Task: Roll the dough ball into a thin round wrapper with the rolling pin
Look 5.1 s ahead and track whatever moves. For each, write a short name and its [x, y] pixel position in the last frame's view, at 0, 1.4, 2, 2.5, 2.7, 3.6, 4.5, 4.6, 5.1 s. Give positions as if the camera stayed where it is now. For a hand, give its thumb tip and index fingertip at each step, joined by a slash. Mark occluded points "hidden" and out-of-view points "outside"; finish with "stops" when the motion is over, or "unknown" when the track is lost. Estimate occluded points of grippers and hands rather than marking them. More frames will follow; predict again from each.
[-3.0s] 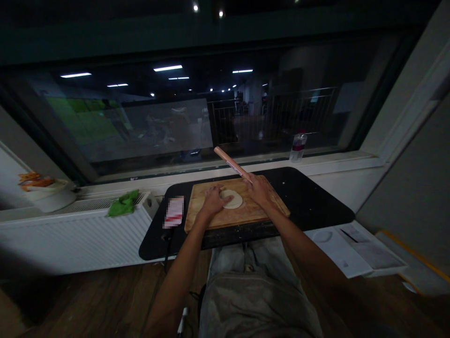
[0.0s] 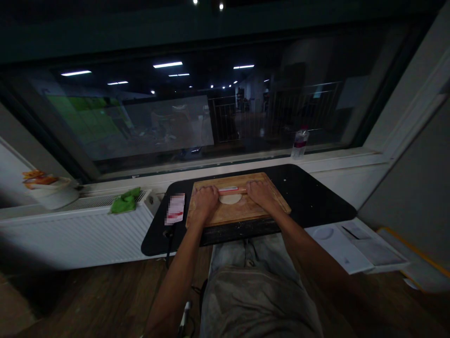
wooden rolling pin with red label: [231, 191] [230, 198] [230, 198] [229, 193] [229, 192] [230, 195] [232, 201] [232, 201] [231, 196]
right hand: [248, 185]/[249, 188] [253, 190]/[252, 194] [253, 191]/[252, 193] [248, 185]/[248, 184] [246, 182]/[246, 182] [251, 185]/[251, 188] [253, 198]/[254, 193] [253, 197]/[254, 193] [249, 186]/[249, 185]

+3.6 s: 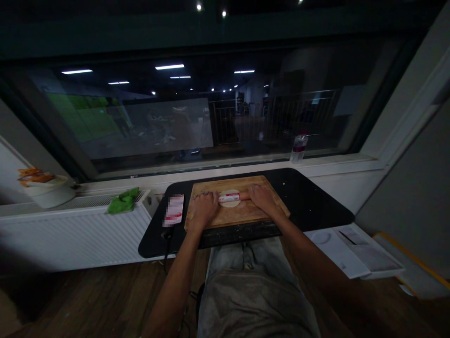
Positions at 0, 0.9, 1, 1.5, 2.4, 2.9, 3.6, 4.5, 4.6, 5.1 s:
wooden rolling pin with red label: [229, 197] [231, 203] [231, 203] [230, 199] [230, 191] [231, 187] [231, 181] [230, 182] stops
left hand: [216, 195]/[213, 197] [216, 195]/[215, 197] [216, 195]/[215, 198] [217, 195]/[217, 196] [229, 200]/[222, 193] [231, 201]/[215, 179] [228, 205]/[223, 192] [226, 202]/[225, 195] [225, 201]/[224, 195] [212, 192]/[208, 182]
right hand: [250, 188]/[250, 190] [252, 200]/[253, 196] [252, 200]/[253, 196] [249, 189]/[248, 188] [241, 179]/[241, 181] [247, 179]/[247, 176] [250, 174]/[251, 178] [249, 174]/[250, 179] stops

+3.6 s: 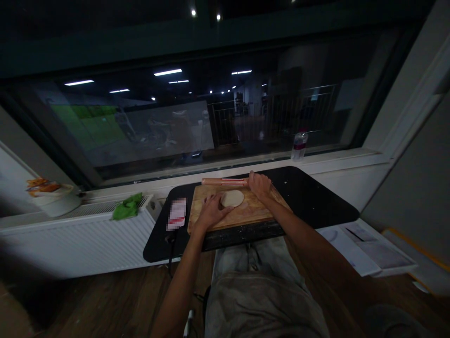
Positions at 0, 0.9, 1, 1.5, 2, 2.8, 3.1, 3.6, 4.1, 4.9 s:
wooden rolling pin with red label: [232, 182] [231, 183] [231, 184] [230, 186] [231, 190] [233, 195] [233, 196] [233, 198] [234, 200] [233, 195]
left hand: [230, 206]/[225, 194] [228, 204]/[226, 197] [227, 203]/[226, 197] [214, 194]/[209, 185] [216, 195]/[215, 190] [217, 199]/[216, 199] [216, 199]/[215, 201] [216, 199]/[216, 203] [215, 199]/[216, 204] [219, 199]/[217, 193]
right hand: [251, 174]/[252, 179] [250, 174]/[251, 179] [250, 174]/[252, 180] [248, 176]/[251, 182] [247, 180]/[248, 181] [251, 188]/[253, 191] [252, 191]/[255, 193] [255, 192]/[257, 194] [256, 194]/[258, 197] [250, 186]/[251, 187]

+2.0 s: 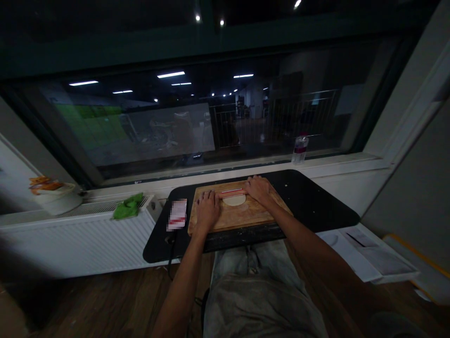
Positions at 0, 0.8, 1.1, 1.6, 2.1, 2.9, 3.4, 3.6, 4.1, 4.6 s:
wooden rolling pin with red label: [231, 192] [233, 197] [233, 198] [234, 200] [235, 202] [234, 197] [234, 195] [234, 196] [235, 198] [235, 200]
left hand: [217, 196]/[216, 191] [218, 201]/[216, 201] [217, 201]/[215, 202] [217, 201]/[216, 204] [216, 201]/[217, 205] [220, 200]/[218, 194] [219, 200]/[218, 196] [219, 197]/[218, 198] [218, 198]/[217, 202] [218, 198]/[217, 202]
right hand: [247, 182]/[249, 183] [252, 191]/[254, 193] [253, 193]/[255, 195] [255, 195]/[257, 197] [256, 196]/[258, 200] [250, 189]/[252, 190] unknown

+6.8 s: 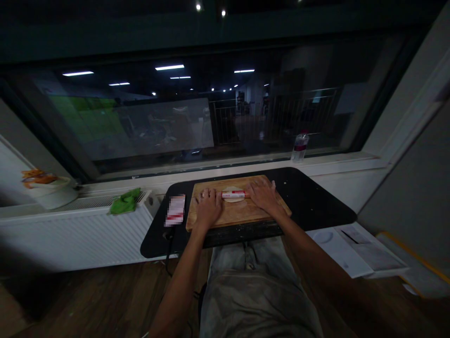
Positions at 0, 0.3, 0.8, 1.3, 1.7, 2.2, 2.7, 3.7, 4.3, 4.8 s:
wooden rolling pin with red label: [233, 194] [233, 195] [234, 198] [232, 192] [231, 189] [231, 191] [233, 195] [232, 192] [230, 187] [230, 186]
right hand: [250, 187]/[249, 187] [249, 192]/[248, 192] [247, 198]/[249, 191] [246, 189]/[250, 188] unknown

